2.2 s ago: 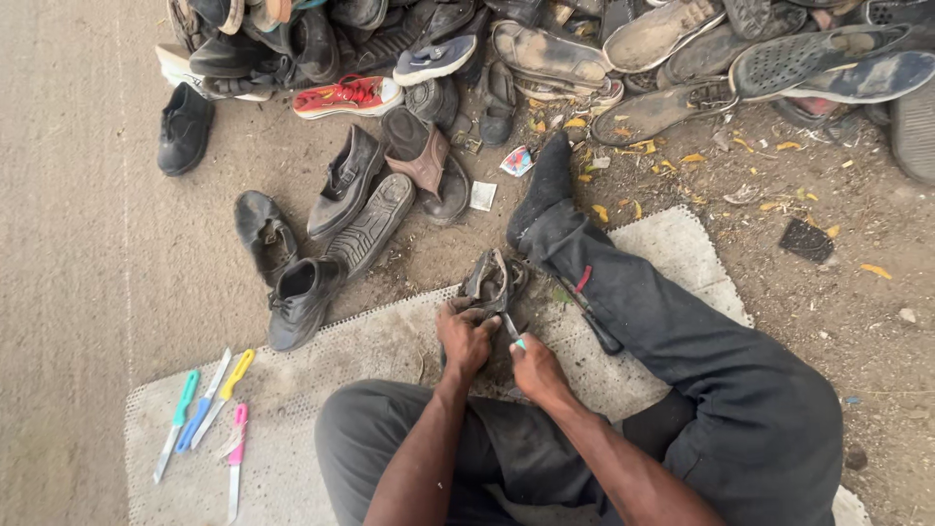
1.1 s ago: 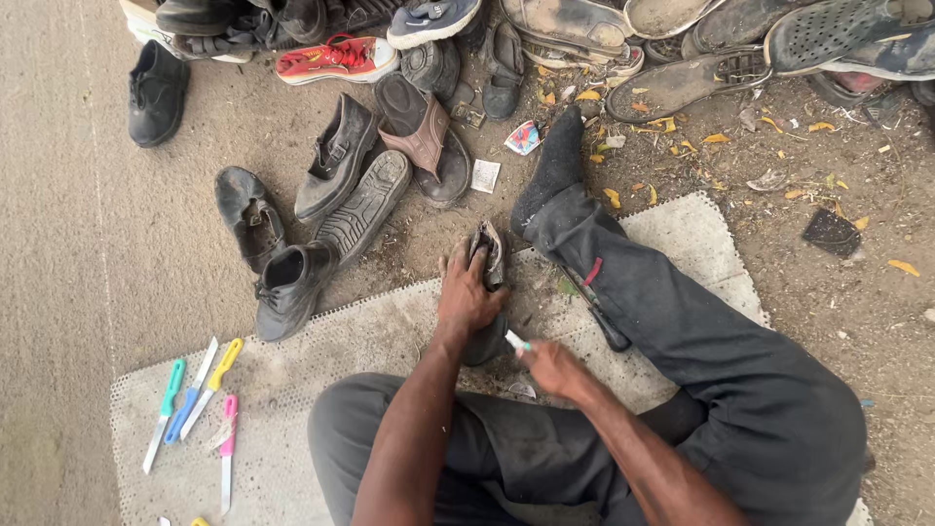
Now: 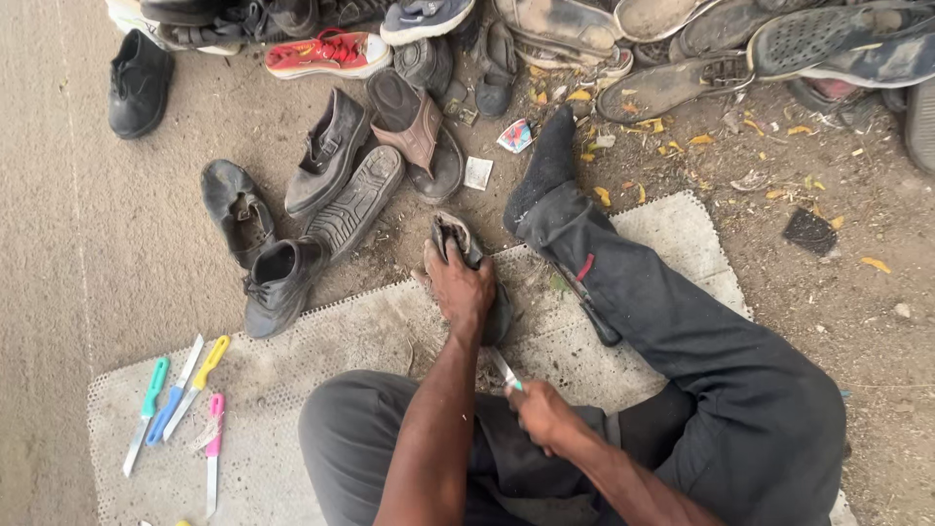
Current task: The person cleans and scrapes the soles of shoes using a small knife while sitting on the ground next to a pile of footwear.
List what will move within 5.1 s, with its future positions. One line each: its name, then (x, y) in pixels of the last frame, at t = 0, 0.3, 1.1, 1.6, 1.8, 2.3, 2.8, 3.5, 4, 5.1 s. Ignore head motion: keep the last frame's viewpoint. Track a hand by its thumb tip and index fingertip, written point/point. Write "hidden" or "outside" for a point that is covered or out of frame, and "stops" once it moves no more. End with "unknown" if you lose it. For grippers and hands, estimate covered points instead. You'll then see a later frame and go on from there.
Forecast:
small knife with teal handle: (508, 374) (513, 359) (548, 327) (499, 356) (529, 366) (554, 296) (521, 325) (522, 321) (501, 331) (555, 333)
worn black strapped shoe (upper): (470, 278) (461, 281) (469, 270) (468, 271) (458, 271) (451, 292) (453, 294) (419, 291) (445, 300) (307, 266)
left hand: (487, 260)/(446, 242) (473, 254)/(427, 248) (524, 297)/(503, 278) (522, 289)/(501, 271) (515, 271)/(491, 265) (498, 265)/(475, 267) (495, 260)/(476, 266) (429, 256)/(407, 259) (442, 278)/(431, 270) (351, 244)/(348, 232)
right hand: (508, 390)/(516, 414) (514, 369)/(525, 388) (548, 337)/(556, 349) (499, 374)/(506, 384) (532, 373)/(543, 376) (554, 317)/(556, 332) (517, 343)/(522, 352) (523, 342)/(527, 349) (504, 345)/(504, 352) (557, 354)/(553, 357)

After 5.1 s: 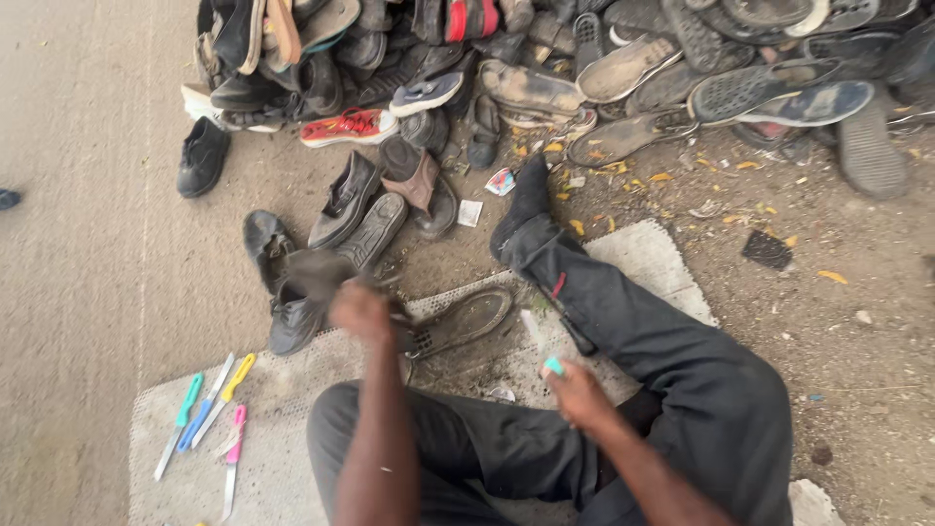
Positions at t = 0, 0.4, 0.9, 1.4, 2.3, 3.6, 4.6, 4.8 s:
small knife with teal handle: (544, 351) (529, 356) (560, 326) (593, 293) (421, 214) (519, 333) (522, 346) (520, 347)
detached dusty shoe sole: (457, 323) (457, 323) (477, 329) (522, 336) hidden hidden hidden hidden
dusty grey shoe with treaded sole: (371, 234) (371, 234) (371, 234) (371, 234) (376, 235) (462, 299) (467, 297) (472, 306)
left hand: (372, 268)/(371, 260) (687, 325)/(679, 284) (451, 356)/(450, 319) (448, 318)/(432, 288) (384, 259)/(381, 262) (466, 322)/(461, 304) (474, 302)/(478, 309) (496, 327)/(479, 318)
right hand: (545, 368)/(543, 374) (536, 375)/(539, 374) (543, 344)/(551, 345) (586, 314)/(591, 317) (398, 229)/(411, 238) (522, 348)/(526, 343) stops

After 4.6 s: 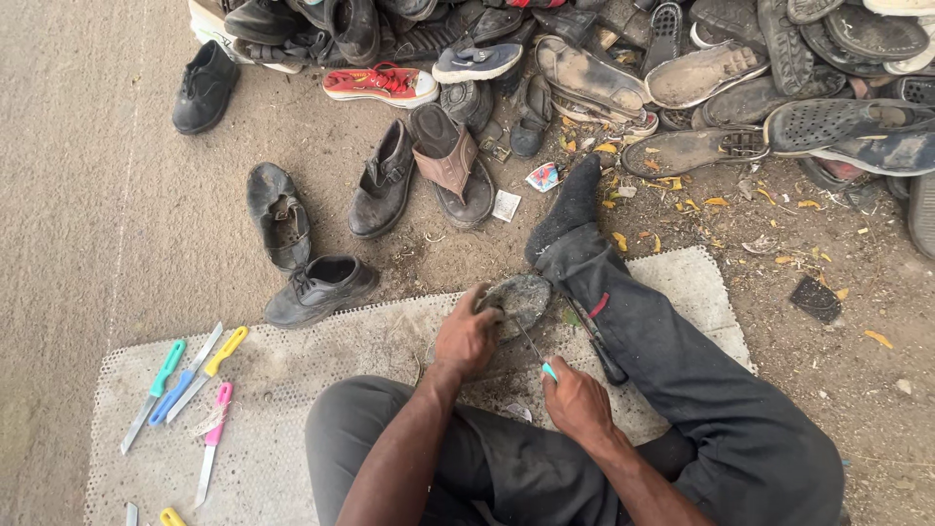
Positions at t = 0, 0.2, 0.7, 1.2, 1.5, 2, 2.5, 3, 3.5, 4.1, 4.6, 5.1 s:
small knife with teal handle: (544, 364) (542, 365) (533, 353) (517, 336) (527, 355) (528, 363) (531, 373) (520, 361) (488, 421) (514, 353) (506, 357) (506, 382)
left hand: (499, 312)/(500, 316) (518, 340)/(498, 324) (511, 348)/(495, 323) (507, 348)/(504, 333) (507, 345)/(501, 335) (505, 339)/(504, 329) (504, 335)/(503, 329) (504, 325)/(505, 324) (496, 309)/(498, 305) (497, 318)/(490, 312) (505, 321)/(502, 318) (502, 312)/(495, 308)
right hand: (543, 374)/(547, 359) (543, 375)/(547, 363) (543, 374)/(547, 361) (528, 354)/(532, 351) (536, 379)/(542, 375) (536, 392)/(542, 382) (529, 380)/(536, 383) (519, 373)/(509, 376) (488, 403)/(485, 412) (515, 366)/(512, 377) (503, 358)/(511, 354) (502, 392)/(507, 398)

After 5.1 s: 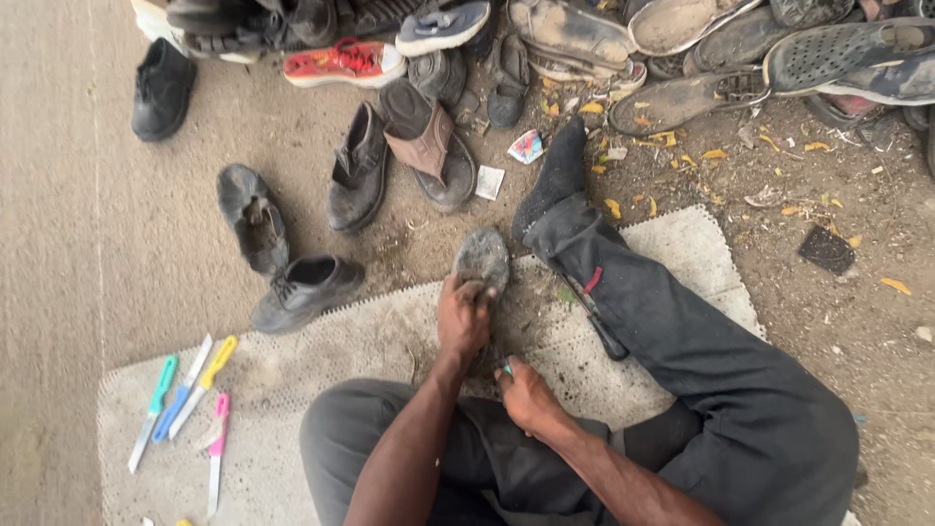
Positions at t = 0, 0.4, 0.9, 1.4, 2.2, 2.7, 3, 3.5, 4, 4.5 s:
small knife with teal handle: (503, 362) (504, 373) (512, 340) (504, 364) (537, 338) (534, 337) (533, 338) (533, 341) (559, 308) (522, 330)
dusty grey shoe with treaded sole: (476, 288) (472, 288) (457, 273) (465, 272) (447, 288) (440, 312) stops
left hand: (492, 290)/(486, 287) (486, 284)/(483, 282) (466, 257)/(466, 262) (467, 260)/(466, 267) (448, 277)/(444, 281) (508, 313)/(492, 307) (505, 299)/(483, 298) stops
right hand: (499, 373)/(506, 377) (503, 385)/(504, 393) (513, 358)/(513, 366) (500, 381)/(495, 389) (541, 353)/(548, 357) (532, 356)/(540, 366) (531, 359)/(540, 370) (534, 357)/(539, 361) (567, 342)/(565, 334) (522, 333)/(532, 334)

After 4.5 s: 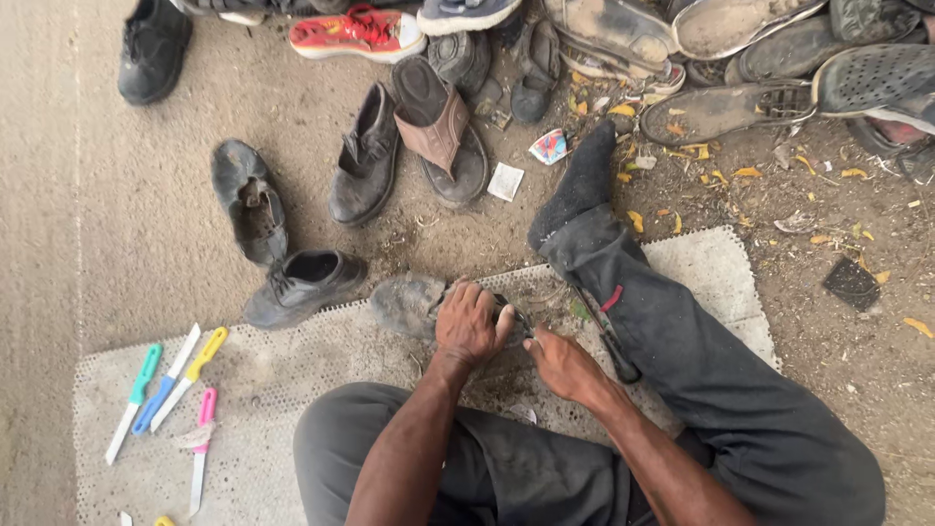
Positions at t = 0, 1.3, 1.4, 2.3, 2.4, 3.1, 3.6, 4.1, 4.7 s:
small knife with teal handle: (529, 333) (578, 357) (572, 333) (527, 351) (539, 371) (547, 332) (519, 333) (524, 356) (525, 363)
dusty grey shoe with treaded sole: (446, 311) (452, 304) (453, 301) (445, 293) (448, 299) (455, 306) (460, 294) stops
left hand: (512, 305)/(489, 304) (512, 309)/(492, 302) (509, 308)/(494, 302) (502, 292)/(491, 296) (502, 296)/(491, 299) (530, 330)/(505, 312) (500, 326)/(496, 324) (501, 316)/(496, 318) (518, 336)/(506, 319)
right hand: (530, 338)/(538, 337) (579, 378)/(580, 380) (578, 361)/(574, 359) (525, 371)/(530, 380) (540, 393)/(548, 407) (555, 347)/(555, 331) (527, 343)/(527, 336) (530, 364)/(534, 369) (529, 372)/(523, 374)

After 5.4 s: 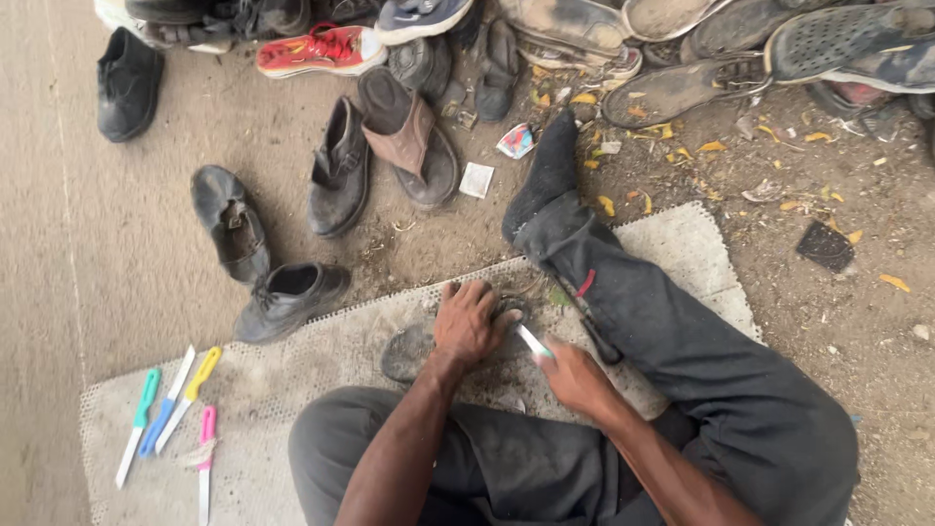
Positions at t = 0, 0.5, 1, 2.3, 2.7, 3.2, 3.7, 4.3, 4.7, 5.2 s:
small knife with teal handle: (535, 345) (527, 361) (511, 316) (522, 341) (518, 380) (517, 405) (539, 361) (547, 347) (545, 357) (540, 370)
dusty grey shoe with treaded sole: (450, 339) (454, 341) (469, 331) (474, 313) (474, 309) (475, 308) (476, 310) (462, 319) stops
left hand: (520, 318)/(501, 301) (506, 298)/(488, 289) (483, 274)/(464, 278) (497, 277)/(436, 241) (493, 274)/(434, 242) (487, 266)/(426, 240) (500, 289)/(473, 252) (529, 326)/(507, 296) (516, 378)/(515, 300) (515, 381)/(516, 306)
right hand: (538, 354)/(543, 349) (532, 378)/(534, 375) (509, 323)/(515, 325) (519, 344)/(522, 344) (518, 389)/(524, 400) (519, 421)/(522, 426) (544, 373)/(550, 370) (541, 354)/(540, 343) (545, 365)/(549, 355) (538, 377)/(544, 370)

